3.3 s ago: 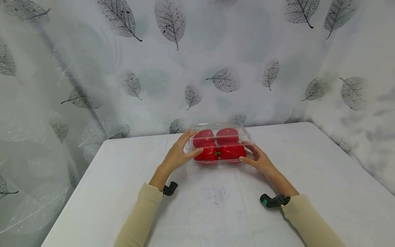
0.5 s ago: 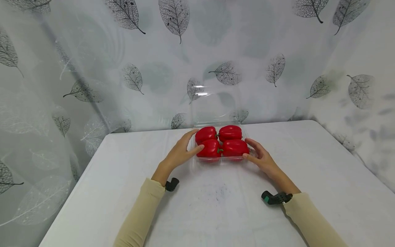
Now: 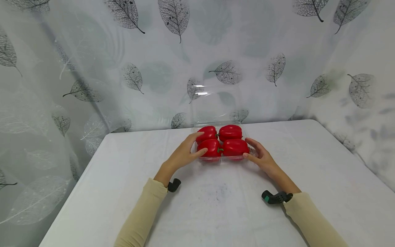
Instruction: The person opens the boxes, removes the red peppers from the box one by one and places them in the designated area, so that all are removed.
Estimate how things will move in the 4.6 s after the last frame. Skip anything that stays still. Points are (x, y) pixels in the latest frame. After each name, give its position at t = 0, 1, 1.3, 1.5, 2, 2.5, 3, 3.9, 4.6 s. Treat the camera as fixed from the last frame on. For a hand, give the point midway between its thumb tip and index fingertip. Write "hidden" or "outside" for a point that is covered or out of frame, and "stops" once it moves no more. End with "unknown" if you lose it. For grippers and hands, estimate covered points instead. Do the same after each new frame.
left hand: (207, 142) (213, 147) stops

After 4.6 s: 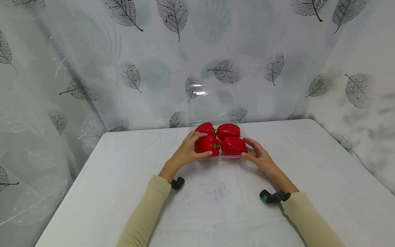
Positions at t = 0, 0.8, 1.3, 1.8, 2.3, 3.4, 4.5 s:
red bell pepper: (207, 145) (207, 145) (207, 144) (208, 144) (209, 144) (211, 145) (219, 150)
left hand: (211, 145) (211, 144) (210, 143) (211, 143) (211, 142) (214, 143) (224, 150)

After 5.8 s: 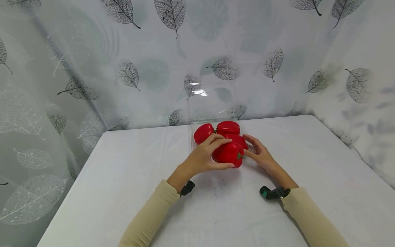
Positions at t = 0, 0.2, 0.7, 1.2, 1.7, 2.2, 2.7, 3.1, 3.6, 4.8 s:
red bell pepper: (228, 154) (230, 157) (234, 162) (236, 165) (238, 170) stops
left hand: (233, 154) (235, 157) (241, 161) (242, 165) (244, 168) (244, 169) (244, 170) (244, 170) (244, 168) (243, 167)

